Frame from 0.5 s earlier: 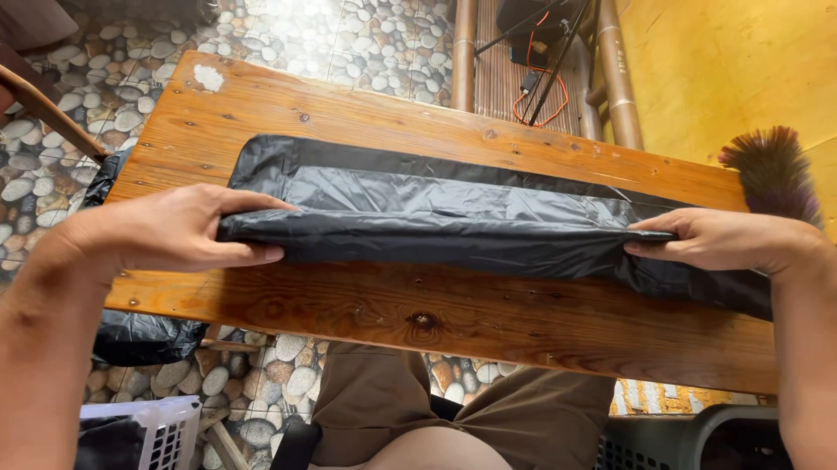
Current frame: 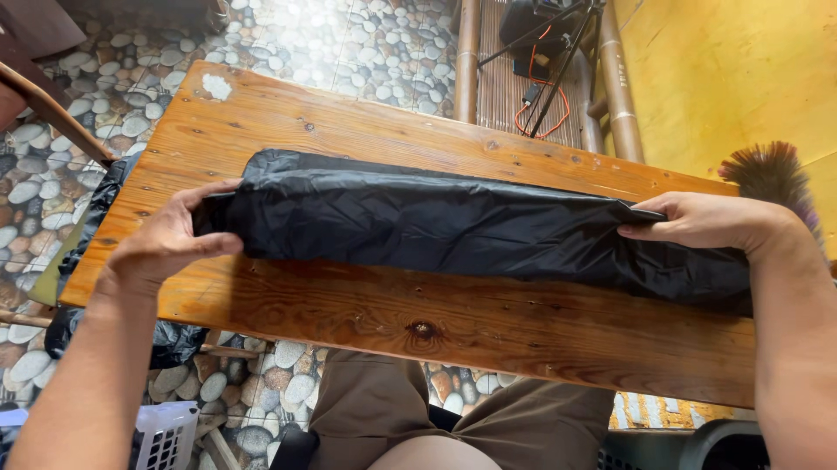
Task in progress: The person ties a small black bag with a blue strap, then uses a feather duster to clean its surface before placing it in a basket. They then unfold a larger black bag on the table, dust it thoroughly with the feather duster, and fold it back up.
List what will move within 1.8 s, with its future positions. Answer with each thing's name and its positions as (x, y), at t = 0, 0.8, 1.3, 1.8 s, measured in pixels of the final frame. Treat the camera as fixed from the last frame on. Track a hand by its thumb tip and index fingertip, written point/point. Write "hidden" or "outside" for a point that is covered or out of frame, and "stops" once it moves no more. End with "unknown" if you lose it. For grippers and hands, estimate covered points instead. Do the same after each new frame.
large black bag: (458, 228) (488, 208) (489, 218) (489, 225)
left hand: (235, 241)/(249, 192) (289, 183)/(284, 166) (301, 165)/(293, 149) unknown
right hand: (622, 234)/(611, 239) (688, 210)/(711, 202) (761, 195)/(777, 206) (618, 201)/(642, 173)

